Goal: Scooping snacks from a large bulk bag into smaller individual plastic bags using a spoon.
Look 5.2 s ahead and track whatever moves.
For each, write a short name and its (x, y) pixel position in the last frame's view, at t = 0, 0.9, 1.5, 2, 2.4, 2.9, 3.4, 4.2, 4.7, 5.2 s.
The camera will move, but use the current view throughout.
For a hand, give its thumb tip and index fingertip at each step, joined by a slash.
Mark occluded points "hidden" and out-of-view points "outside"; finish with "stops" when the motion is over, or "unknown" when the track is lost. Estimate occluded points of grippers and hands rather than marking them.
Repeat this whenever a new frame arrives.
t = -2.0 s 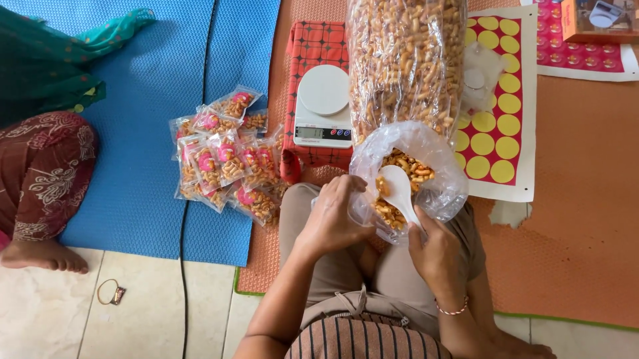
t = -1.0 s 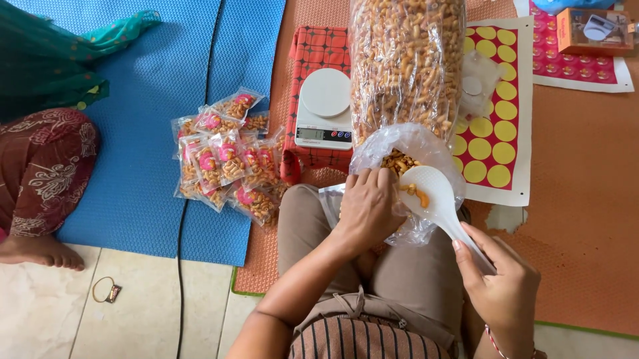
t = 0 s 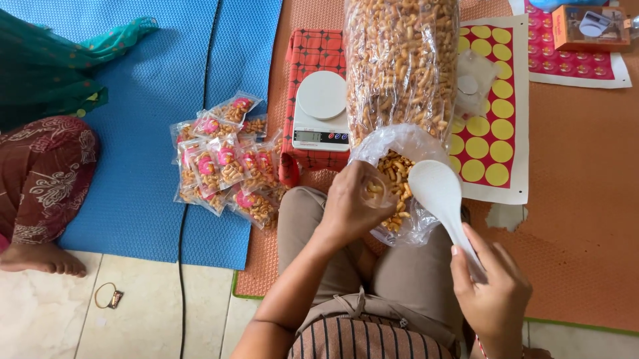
white plastic spoon: (446, 206) (403, 219) (434, 212) (424, 211) (430, 213) (399, 205) (400, 210) (427, 207) (421, 215) (399, 223)
small clear bag with pink label: (373, 191) (352, 186) (365, 202) (367, 206) (374, 203) (359, 191) (360, 191) (360, 202) (369, 206) (359, 201)
left hand: (391, 200)/(375, 176) (377, 200)/(352, 147) (384, 209)/(363, 187) (400, 212)/(378, 184) (398, 207)/(375, 182) (378, 195)/(354, 179) (381, 198)/(355, 179) (378, 207)/(362, 185) (392, 216)/(372, 187) (388, 213)/(363, 175)
right hand: (462, 249)/(470, 226) (415, 249)/(420, 229) (449, 246)/(450, 228) (447, 254)/(451, 234) (450, 257)/(457, 238) (408, 235)/(413, 219) (411, 239)/(416, 222) (445, 245)/(450, 224) (442, 254)/(447, 236) (417, 250)/(413, 233)

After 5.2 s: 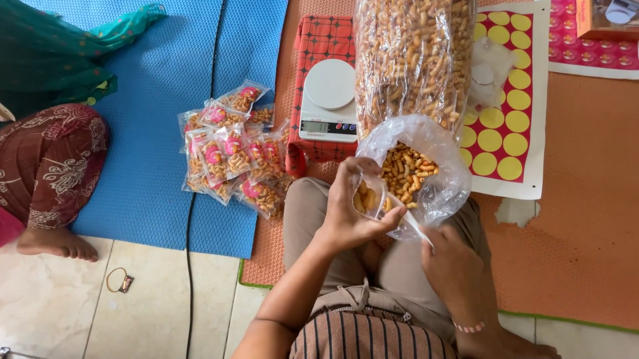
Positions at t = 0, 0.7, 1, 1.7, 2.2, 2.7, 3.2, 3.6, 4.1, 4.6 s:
white plastic spoon: (409, 217) (412, 208) (431, 209) (457, 200) (464, 211) (426, 206) (406, 205) (403, 208) (424, 210) (430, 210)
small clear bag with pink label: (367, 194) (362, 189) (369, 190) (374, 197) (367, 211) (339, 199) (350, 198) (344, 189) (362, 192) (379, 200)
left hand: (398, 208)/(373, 168) (392, 203)/(363, 162) (393, 203)/(370, 170) (402, 206)/(379, 177) (389, 224)/(363, 189) (377, 209)/(350, 170) (386, 219)/(360, 152) (379, 201)/(348, 166) (386, 202)/(360, 176) (404, 210)/(387, 178)
right hand: (427, 245)/(424, 228) (425, 238)/(430, 220) (448, 242)/(451, 225) (437, 232)/(461, 211) (415, 236)/(405, 247) (430, 241)/(441, 223) (418, 238)/(423, 215) (414, 236)/(418, 217) (433, 244)/(443, 223) (461, 254)/(459, 232)

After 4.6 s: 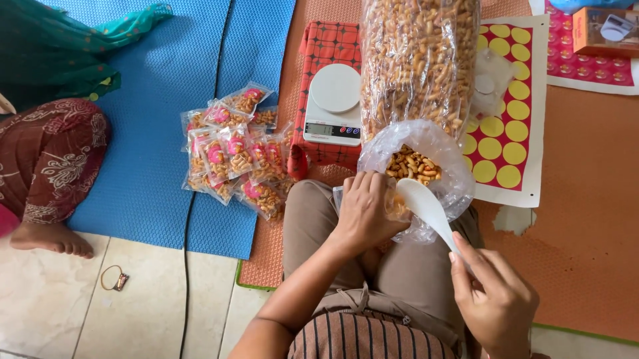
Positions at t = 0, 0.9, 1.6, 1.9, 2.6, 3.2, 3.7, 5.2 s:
white plastic spoon: (432, 213) (411, 212) (438, 205) (428, 207) (473, 203) (493, 212) (445, 200) (441, 210)
small clear bag with pink label: (381, 202) (364, 189) (381, 197) (386, 197) (416, 229) (407, 228) (401, 224) (384, 204)
left hand: (406, 214)/(390, 182) (383, 197)/(359, 179) (405, 211)/(382, 180) (414, 209)/(386, 176) (412, 250)/(421, 188) (388, 240)/(378, 200) (413, 238)/(406, 200) (402, 218)/(387, 182)
right hand: (461, 257)/(460, 235) (425, 242)/(431, 223) (455, 247)/(466, 225) (452, 248)/(455, 231) (428, 207)/(432, 208) (446, 216)/(445, 223) (418, 230)/(421, 221) (468, 252)/(474, 230)

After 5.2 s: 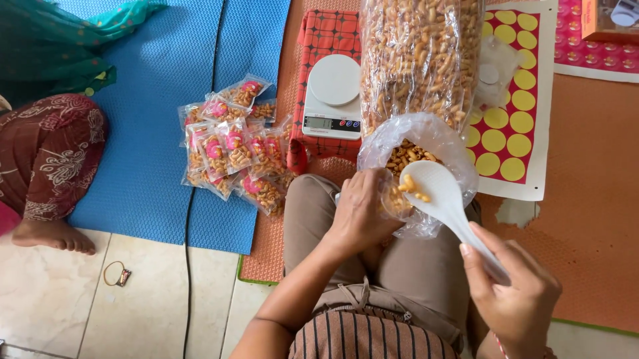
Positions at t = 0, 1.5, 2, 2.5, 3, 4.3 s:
white plastic spoon: (444, 204) (414, 207) (413, 208) (440, 204) (439, 195) (410, 224)
small clear bag with pink label: (385, 198) (360, 185) (367, 184) (378, 192) (373, 199) (370, 183)
left hand: (404, 212)/(388, 175) (382, 197)/(357, 158) (387, 202)/(364, 160) (396, 206)/(381, 168) (401, 213)/(389, 168) (385, 203)/(362, 156)
right hand: (471, 247)/(477, 225) (428, 223)/(434, 222) (432, 238)/(438, 220) (464, 242)/(469, 221) (465, 233)/(472, 214) (440, 245)/(436, 246)

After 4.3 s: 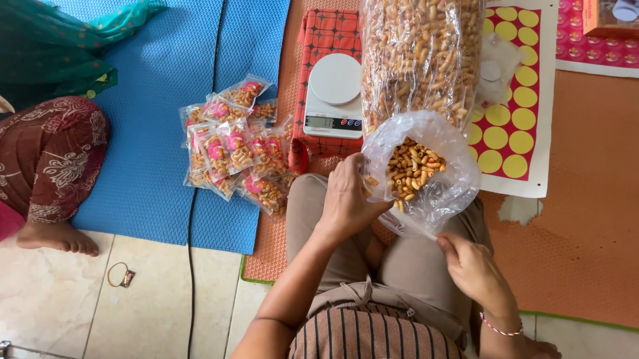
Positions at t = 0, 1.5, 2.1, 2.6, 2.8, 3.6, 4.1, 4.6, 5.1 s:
white plastic spoon: (411, 223) (446, 208) (434, 214) (405, 209) (406, 217) (428, 220) (448, 217) (448, 216) (434, 214)
small clear bag with pink label: (371, 182) (363, 204) (383, 202) (369, 217) (361, 223) (376, 222) (372, 218) (376, 213) (376, 227)
left hand: (387, 203)/(363, 156) (396, 207)/(386, 172) (408, 215)/(385, 184) (396, 231)/(367, 197) (383, 234)/(359, 201) (396, 234)/(373, 198) (412, 226)/(394, 183) (417, 222)/(396, 181) (404, 240)/(381, 208)
right hand: (442, 244)/(438, 245) (470, 249)/(478, 231) (453, 254)/(459, 233) (414, 233)/(415, 221) (414, 249)/(420, 232) (444, 258)/(452, 241) (469, 260)/(477, 244) (469, 261)/(478, 246) (449, 256)/(459, 237)

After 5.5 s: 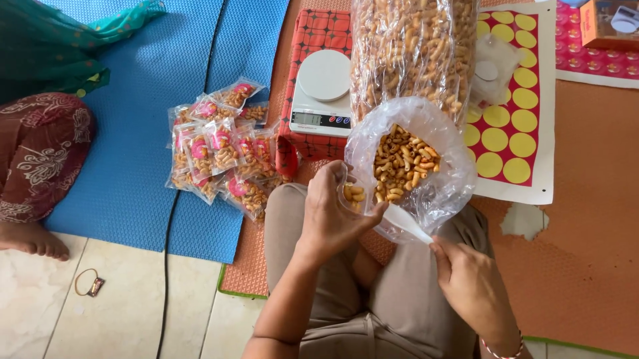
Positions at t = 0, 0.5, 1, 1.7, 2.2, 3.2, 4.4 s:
white plastic spoon: (406, 222) (402, 215) (415, 221) (438, 212) (442, 209) (386, 210) (386, 210)
small clear bag with pink label: (353, 194) (360, 204) (362, 206) (368, 206) (386, 205) (386, 220) (386, 232)
left hand: (378, 206)/(343, 165) (385, 221)/(355, 174) (385, 222)/(354, 176) (411, 220)/(387, 171) (415, 224)/(386, 174) (411, 241)/(389, 197) (400, 248)/(387, 206)
right hand: (435, 252)/(435, 243) (421, 248)/(427, 236) (442, 265)/(453, 252) (465, 260)/(480, 249) (469, 259)/(487, 251) (415, 229)/(416, 195) (391, 234)/(393, 232)

